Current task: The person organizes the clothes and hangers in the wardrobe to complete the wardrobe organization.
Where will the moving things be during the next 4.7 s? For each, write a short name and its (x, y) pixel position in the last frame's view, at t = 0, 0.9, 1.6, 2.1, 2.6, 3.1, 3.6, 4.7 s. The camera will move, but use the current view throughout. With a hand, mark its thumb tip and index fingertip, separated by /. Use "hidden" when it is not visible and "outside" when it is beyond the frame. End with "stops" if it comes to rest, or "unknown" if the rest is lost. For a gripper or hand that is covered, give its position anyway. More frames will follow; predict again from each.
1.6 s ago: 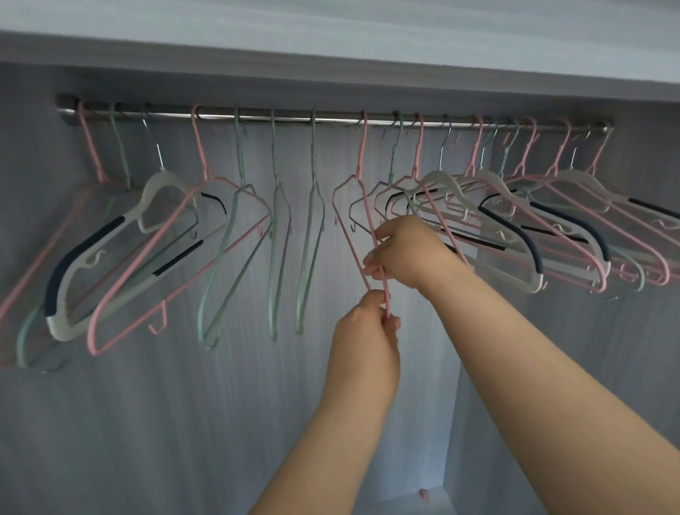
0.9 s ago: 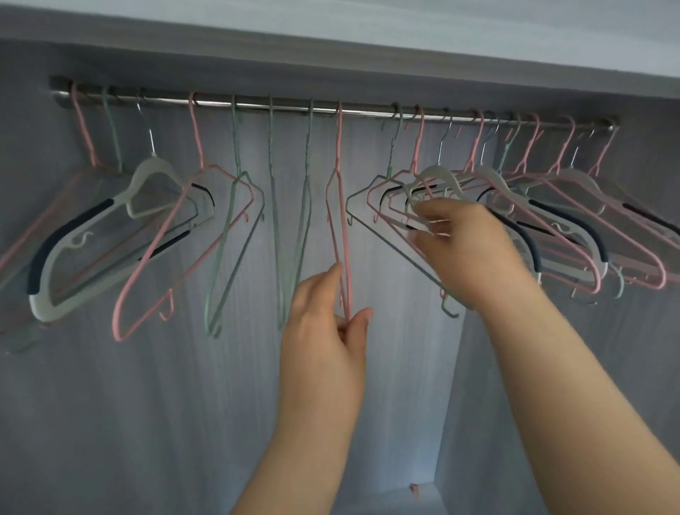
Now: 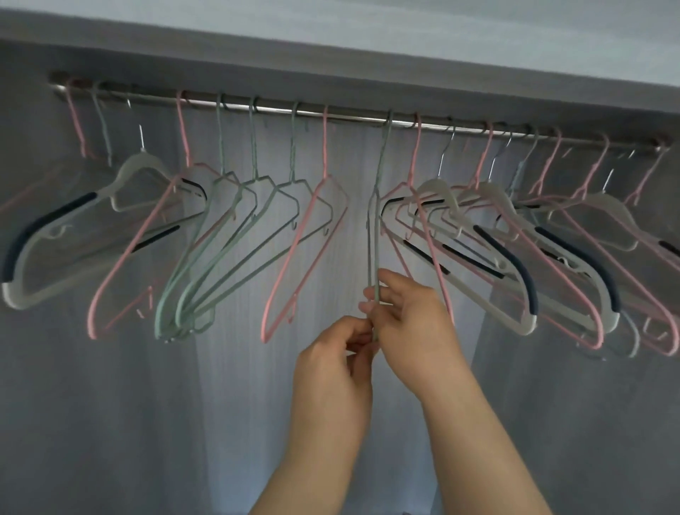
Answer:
green wire hanger: (374, 255) (355, 255) stops
pink wire hanger: (416, 244) (416, 244) (417, 254) (409, 253) (397, 256) stops
white hanger with navy pads: (462, 253) (462, 253) (462, 253) (462, 253) (462, 253) (473, 250) (465, 247) (511, 256)
left hand: (369, 339)/(388, 330) (352, 342)/(369, 333) (458, 336)/(459, 312) (428, 340)/(449, 323) (440, 337)/(435, 298) (513, 324)/(514, 275) (494, 326)/(506, 278) (562, 340)/(549, 305)
right hand: (374, 304)/(371, 296) (346, 299)/(347, 270) (446, 304)/(443, 271) (419, 305)/(415, 272) (486, 280)/(487, 247) (508, 279)/(498, 287) (485, 286)/(469, 292) (560, 283)/(554, 255)

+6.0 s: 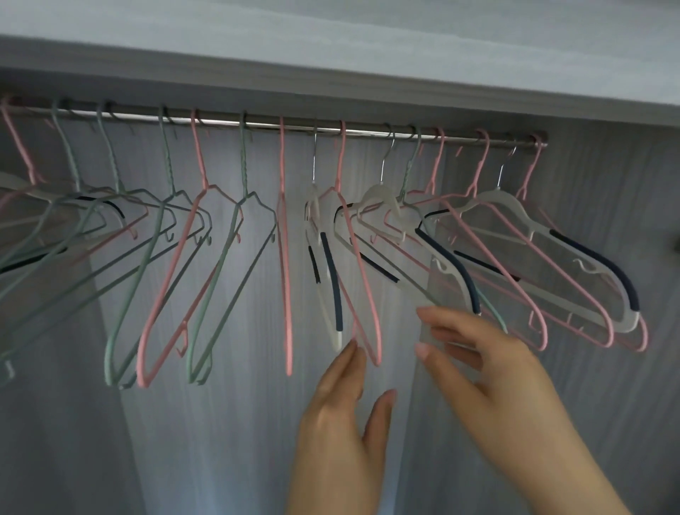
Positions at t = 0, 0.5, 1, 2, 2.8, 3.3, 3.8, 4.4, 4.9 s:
white hanger with navy pads: (409, 253) (409, 253) (410, 240) (385, 255) (409, 258) stops
pink wire hanger: (473, 263) (473, 263) (473, 263) (473, 263) (473, 263) (473, 263) (461, 253) stops
left hand: (404, 389)/(368, 328) (425, 469)/(429, 411) (473, 329)/(452, 290) (456, 348)/(429, 298) (483, 337)/(461, 289) (482, 338)/(476, 309) (491, 349)/(497, 351) (493, 345)/(505, 352) (485, 341)/(497, 353)
right hand: (412, 350)/(401, 312) (499, 325)/(489, 304) (444, 255)/(431, 259) (414, 242)/(410, 246) (448, 265)/(425, 247) (501, 223)/(491, 198) (469, 237)/(451, 236) stops

